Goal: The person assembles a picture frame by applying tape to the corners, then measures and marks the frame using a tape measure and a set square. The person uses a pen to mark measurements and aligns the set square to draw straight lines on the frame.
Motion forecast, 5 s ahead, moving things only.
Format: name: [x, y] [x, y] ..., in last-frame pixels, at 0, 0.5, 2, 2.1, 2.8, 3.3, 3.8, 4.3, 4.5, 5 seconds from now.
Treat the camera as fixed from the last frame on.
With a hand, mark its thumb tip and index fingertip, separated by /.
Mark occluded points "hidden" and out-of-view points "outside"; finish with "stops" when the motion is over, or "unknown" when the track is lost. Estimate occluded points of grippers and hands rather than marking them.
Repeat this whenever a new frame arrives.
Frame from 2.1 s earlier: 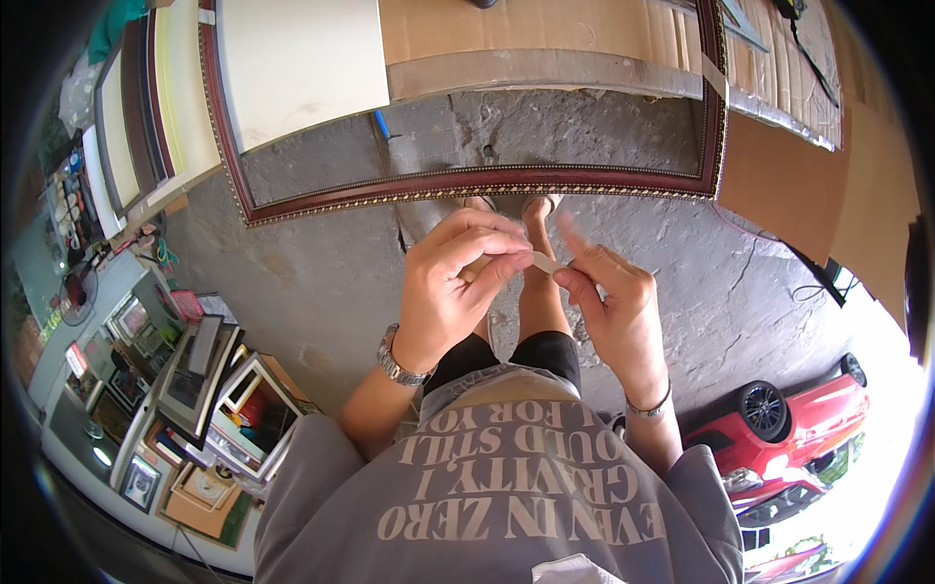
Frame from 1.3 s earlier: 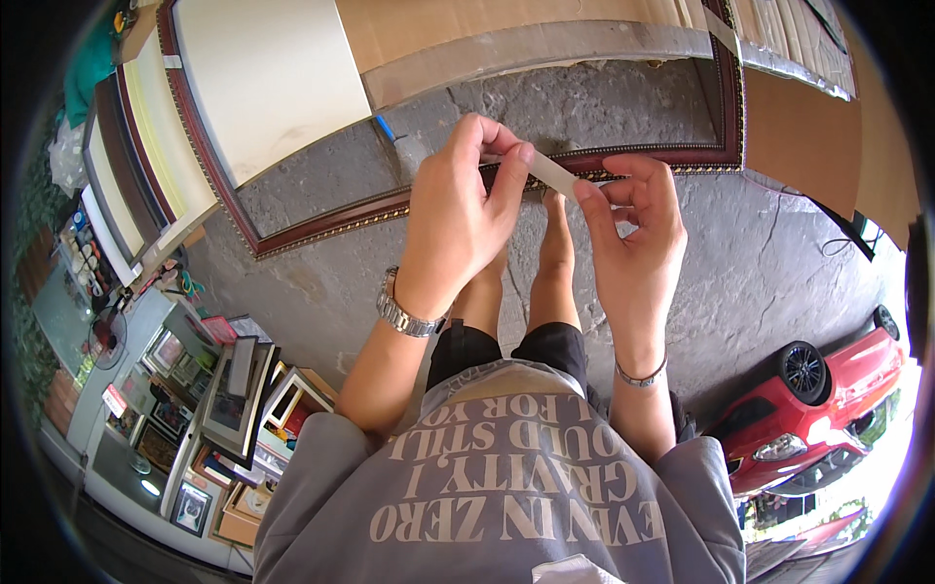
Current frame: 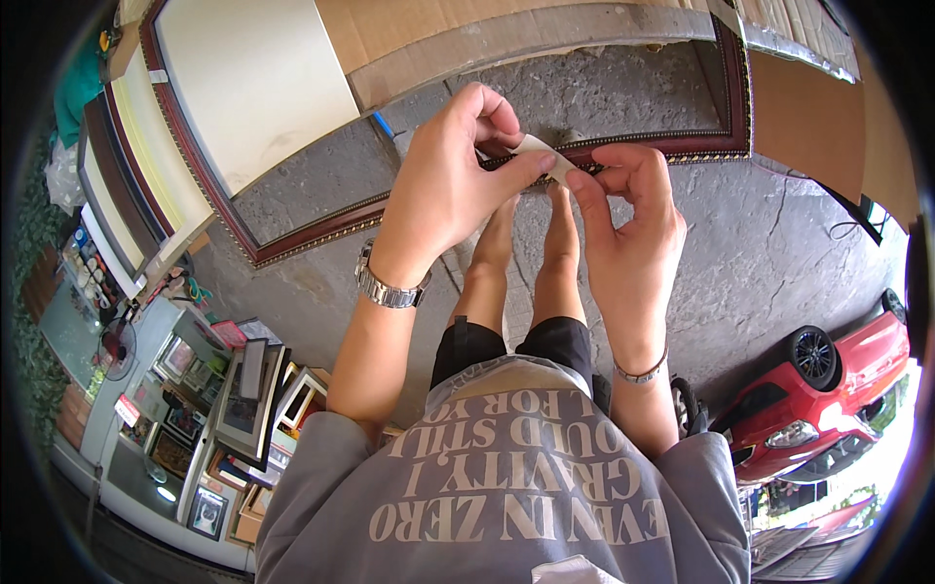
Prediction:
strip of masking tape: [548, 159] [556, 155] [543, 151] [542, 151] [541, 155] [554, 158] [547, 148] [552, 131] [556, 122] [533, 156]
left hand: [549, 158]/[512, 134] [546, 143]/[523, 135] [552, 153]/[535, 142] [551, 152]/[533, 139] [529, 150]/[512, 107] [535, 178]/[535, 137] [554, 182]/[513, 142] [576, 160]/[521, 128] [578, 138]/[539, 119] [532, 132]/[497, 172]
right hand: [578, 176]/[602, 158] [590, 168]/[607, 151] [582, 177]/[595, 128] [588, 180]/[601, 127] [587, 171]/[587, 141] [587, 165]/[580, 128] [586, 167]/[591, 137] [735, 327]/[756, 306] [843, 215]/[844, 200] unknown

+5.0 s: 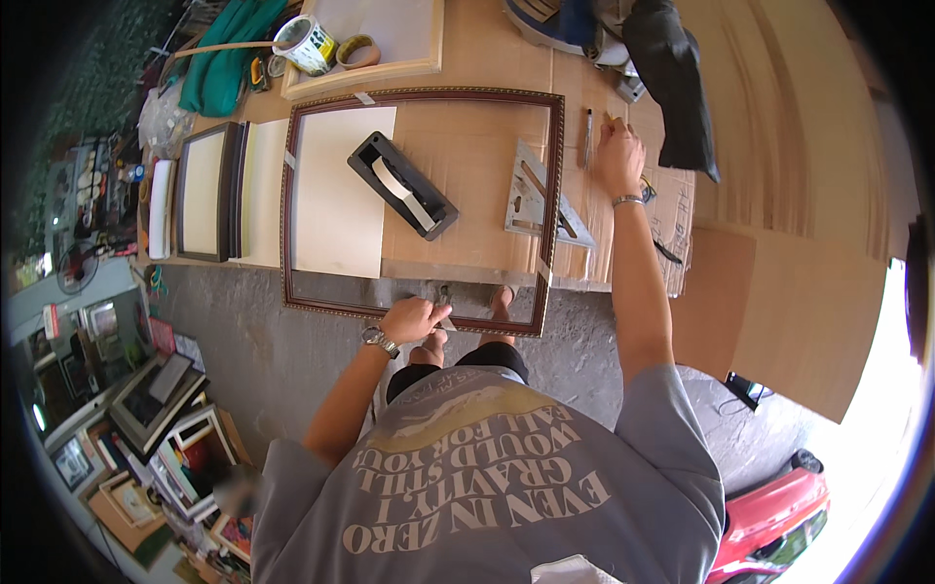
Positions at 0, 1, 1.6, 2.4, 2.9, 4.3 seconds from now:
yellow and black tape measure: [644, 190] [648, 202] [420, 370] [442, 408] [515, 375] [580, 339]
left hand: [448, 310]/[426, 323] [448, 316]/[437, 300] [412, 370]/[432, 346] [436, 387]/[444, 386] [380, 369]/[376, 363] [548, 324]/[566, 325]
right hand: [601, 129]/[608, 128] [633, 216]/[653, 181] [420, 382]/[424, 338] [449, 408]/[435, 376] [549, 381]/[536, 357] [588, 348]/[593, 317]

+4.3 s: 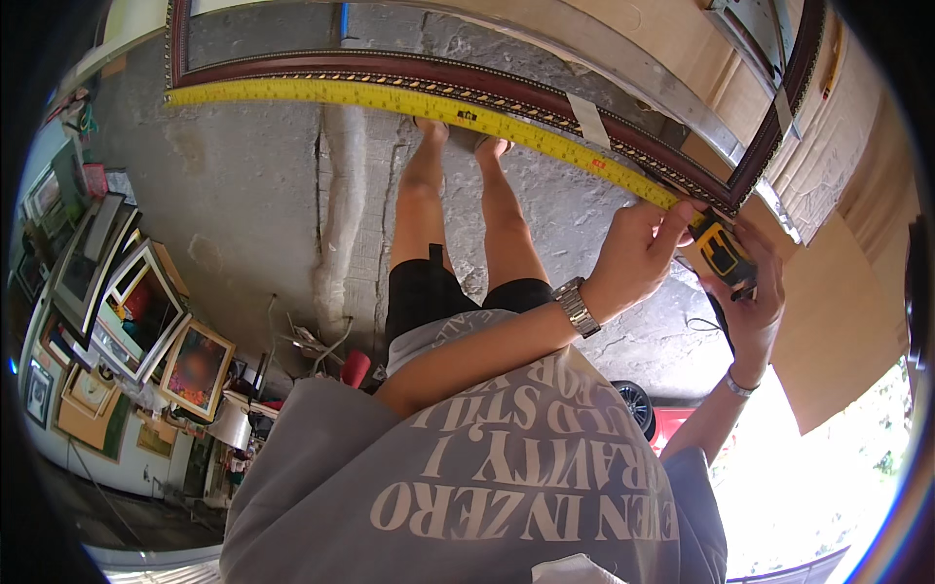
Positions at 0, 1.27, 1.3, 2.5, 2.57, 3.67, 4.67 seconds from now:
yellow and black tape measure: [723, 255] hidden hidden hidden hidden hidden [746, 245]
pen with black cap: hidden [734, 220] [735, 221] [709, 202] stops
left hand: [690, 207]/[700, 216] [683, 234]/[683, 214] [683, 234]/[683, 215] unknown
right hand: [718, 269]/[749, 232] [709, 139]/[670, 118] [707, 139]/[669, 118] [648, 157]/[634, 149] stops

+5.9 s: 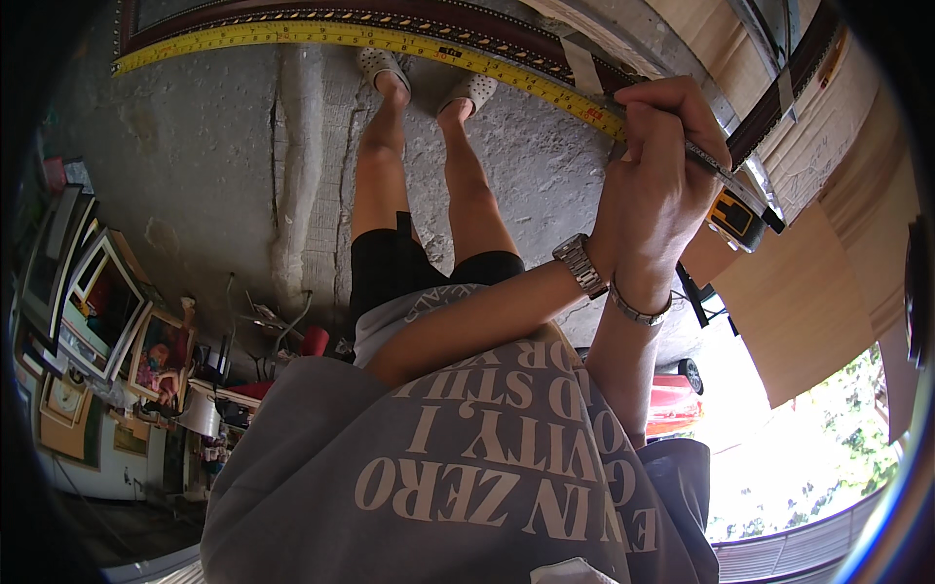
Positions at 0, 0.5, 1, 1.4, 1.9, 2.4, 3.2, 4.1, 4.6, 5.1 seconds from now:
yellow and black tape measure: [736, 219] [737, 219] [739, 219] [739, 219] [740, 217] [739, 218] [739, 223] [525, 270] [356, 258] [80, 120]
pen with black cap: [710, 166] [710, 167] [715, 165] [712, 166] [712, 167] [710, 167] [714, 170] [564, 295] [417, 332] [44, 292]
left hand: [691, 189]/[688, 180] [692, 188]/[689, 181] [692, 188]/[688, 181] [693, 189]/[689, 183] [696, 188]/[693, 183] [701, 186]/[698, 183] [696, 182]/[693, 180] [468, 232]/[498, 230] [196, 258]/[255, 120] [79, 192]/[168, 59]
right hand: [641, 110]/[622, 102] [643, 110]/[622, 103] [648, 110]/[629, 103] [645, 110]/[625, 105] [647, 113]/[626, 106] [646, 112]/[625, 106] [650, 115]/[629, 105] [512, 317]/[543, 229] [309, 310]/[400, 132] unknown

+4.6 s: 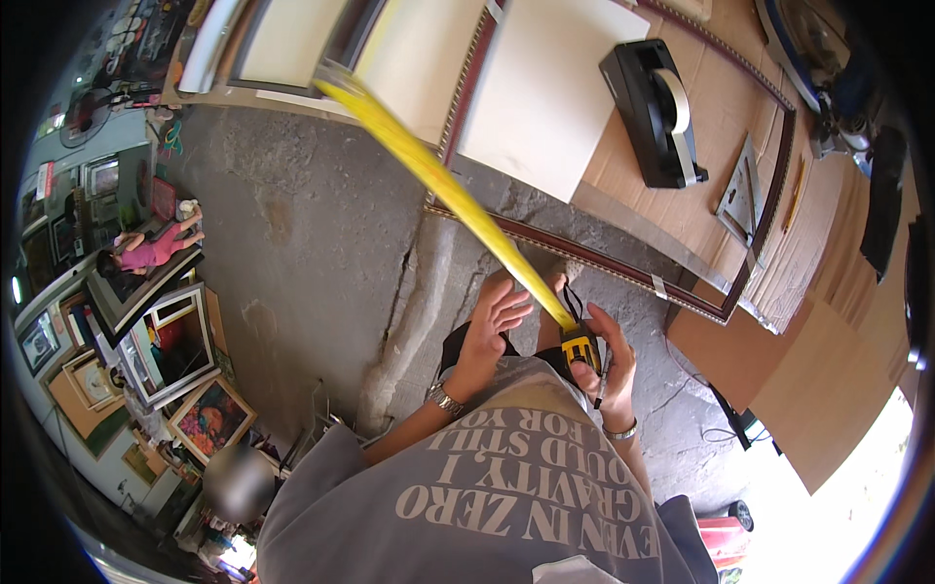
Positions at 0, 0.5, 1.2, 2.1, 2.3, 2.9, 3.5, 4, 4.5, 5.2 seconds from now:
dark red wooden picture frame: [614, 139] [614, 139] [628, 135] [630, 175] [635, 179] [571, 253] stops
yellow and black tape measure: [581, 352] [500, 255] [414, 98] [450, 329] [510, 352] [530, 380] [371, 246] [417, 253] stops
pen with black cap: [602, 380] [528, 317] [566, 287] [681, 343] [711, 309] [576, 394] [690, 399] [680, 396] [560, 376] [536, 346]
left hand: [500, 340]/[505, 282] [479, 284]/[487, 234] [450, 60]/[452, 69] [483, 306]/[474, 323] [534, 322]/[529, 340] [520, 409]/[538, 356] [374, 234]/[324, 210] [458, 261]/[407, 231] stops
right hand: [570, 365]/[594, 308] [490, 275]/[526, 219] [589, 281]/[573, 261] [700, 320]/[691, 315] [723, 282]/[720, 279] [549, 387]/[563, 365] [691, 369]/[700, 361] [689, 369]/[696, 364] [559, 337]/[573, 328] [525, 315]/[527, 307]

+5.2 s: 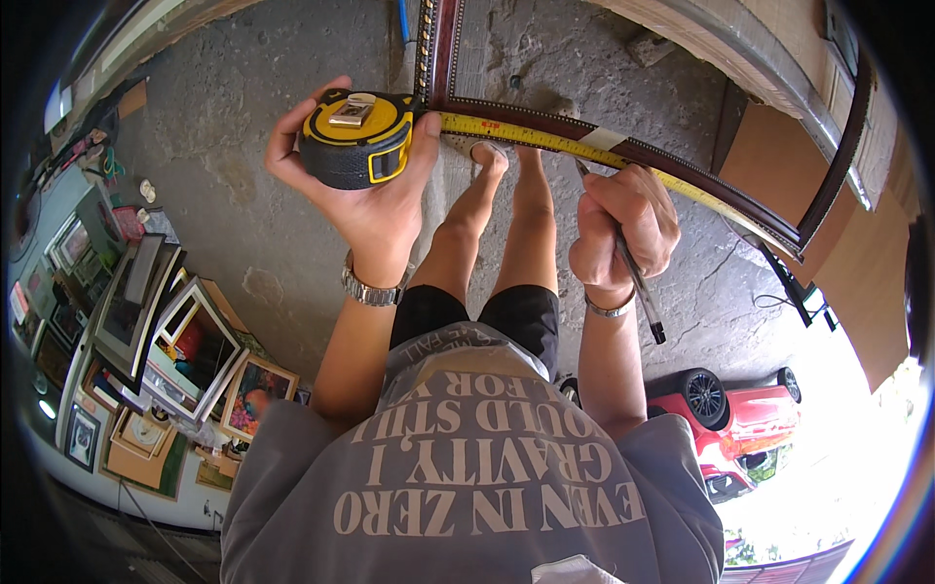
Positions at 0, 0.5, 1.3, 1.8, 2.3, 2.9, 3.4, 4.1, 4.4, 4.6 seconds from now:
dark red wooden picture frame: [650, 73] [650, 73] [650, 73] [650, 73] [650, 73] [650, 73] [726, 22] outside outside outside
yellow and black tape measure: [356, 139] [360, 137] [360, 135] [359, 135] [355, 140] [274, 137] [342, 8] [474, 189] [592, 215] [637, 197]
pen with black cap: [625, 255] [626, 252] [627, 249] [625, 250] [636, 278] [656, 258] [736, 276] [795, 238] [869, 202] [868, 138]
left hand: [437, 123]/[310, 106] [439, 123]/[311, 104] [432, 119]/[316, 102] [429, 120]/[316, 101] [438, 125]/[308, 104] [375, 94]/[219, 98] outside [543, 144]/[543, 141] [637, 167]/[631, 182] [663, 136]/[652, 176]
right hand: [591, 197]/[593, 181] [592, 193]/[592, 180] [580, 191]/[590, 183] [583, 191]/[591, 184] [599, 231]/[603, 219] [678, 210]/[653, 169] [761, 237]/[743, 186] [811, 258]/[796, 211] [878, 166]/[857, 147] [866, 99]/[849, 100]

